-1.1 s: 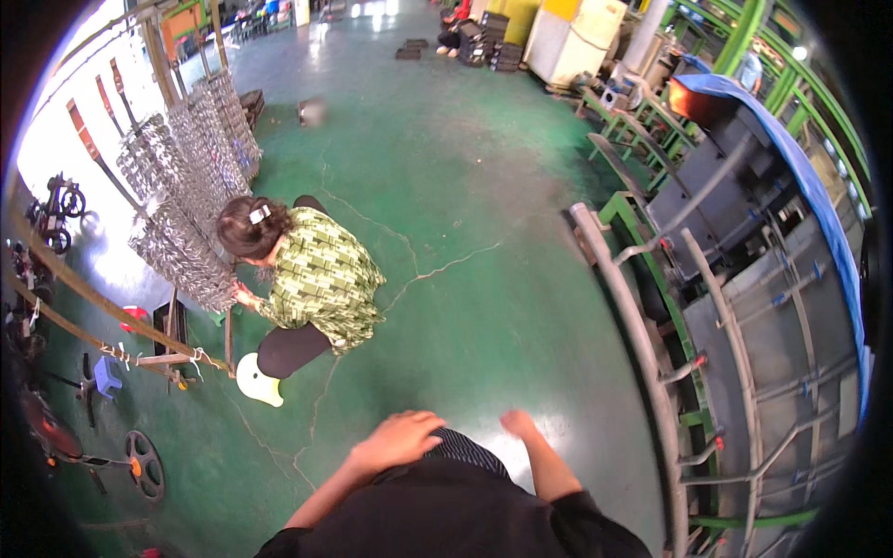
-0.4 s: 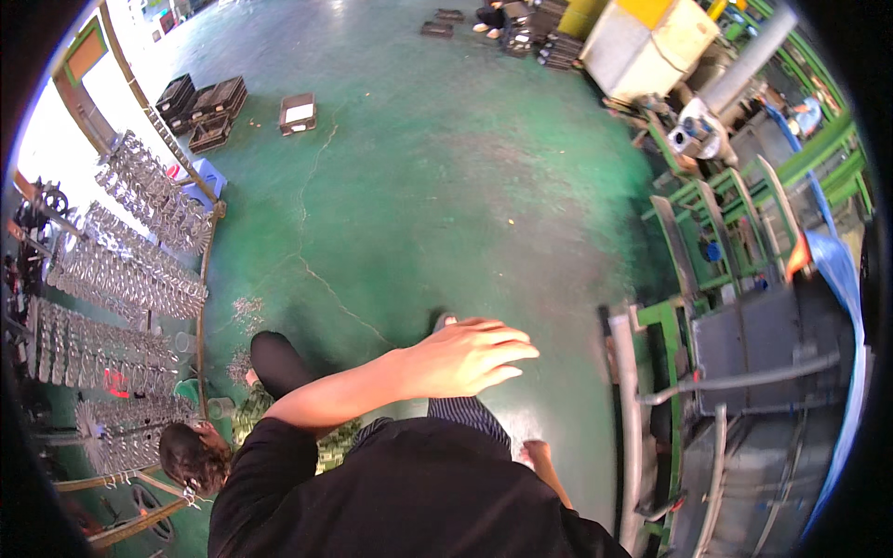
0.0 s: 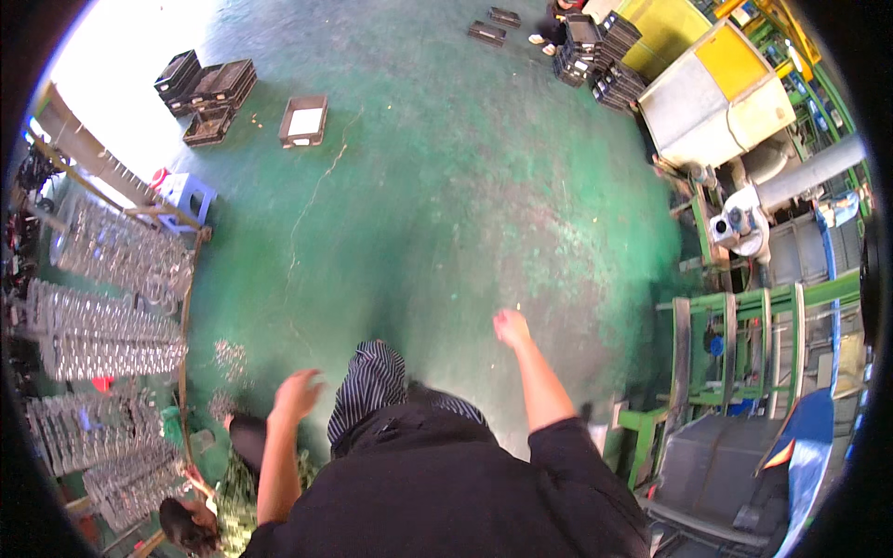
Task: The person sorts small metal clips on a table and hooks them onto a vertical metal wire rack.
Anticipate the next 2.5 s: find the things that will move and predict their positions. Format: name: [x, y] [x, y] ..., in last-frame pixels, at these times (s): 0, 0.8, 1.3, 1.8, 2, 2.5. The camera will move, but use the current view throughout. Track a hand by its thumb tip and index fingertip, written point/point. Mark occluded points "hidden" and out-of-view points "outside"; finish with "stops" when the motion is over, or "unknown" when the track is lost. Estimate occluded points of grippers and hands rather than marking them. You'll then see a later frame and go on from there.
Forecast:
left hand: [319, 388]/[314, 376] [360, 68]/[359, 71] [300, 76]/[297, 81] outside [287, 22]/[284, 25] outside
right hand: [494, 323]/[497, 323] [468, 133]/[472, 136] [399, 13]/[399, 15] [384, 6]/[387, 9] outside outside

